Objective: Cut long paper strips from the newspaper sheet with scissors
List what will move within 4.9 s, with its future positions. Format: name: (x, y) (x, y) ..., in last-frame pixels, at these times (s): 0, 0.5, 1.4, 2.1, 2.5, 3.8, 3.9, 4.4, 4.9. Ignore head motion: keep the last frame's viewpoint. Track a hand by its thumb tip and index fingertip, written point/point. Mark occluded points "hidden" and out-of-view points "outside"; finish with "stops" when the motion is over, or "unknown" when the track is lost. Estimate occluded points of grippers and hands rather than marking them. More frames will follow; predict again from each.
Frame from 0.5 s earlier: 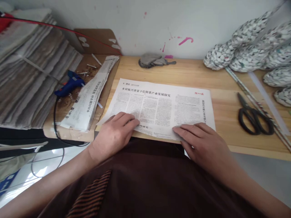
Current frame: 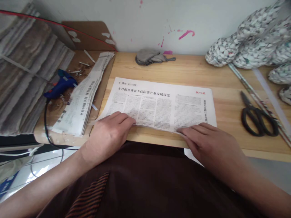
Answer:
printed newspaper sheet: (161, 107) (160, 105) (160, 106) (162, 106) (162, 107) (159, 106) (156, 107) (154, 106) (154, 105)
left hand: (129, 125)/(133, 125) (132, 119)/(129, 120) (116, 111)/(113, 103) (111, 107)/(113, 102) (110, 108)/(113, 104) (140, 145)/(138, 117) (142, 145)/(145, 119) (145, 142)/(158, 121) (151, 143)/(163, 125)
right hand: (187, 134)/(181, 134) (183, 127)/(194, 132) (197, 125)/(207, 126) (200, 122)/(206, 126) (201, 122)/(206, 122) (206, 120)/(204, 115) (207, 121)/(204, 115) (217, 122)/(213, 114) (224, 138)/(215, 119)

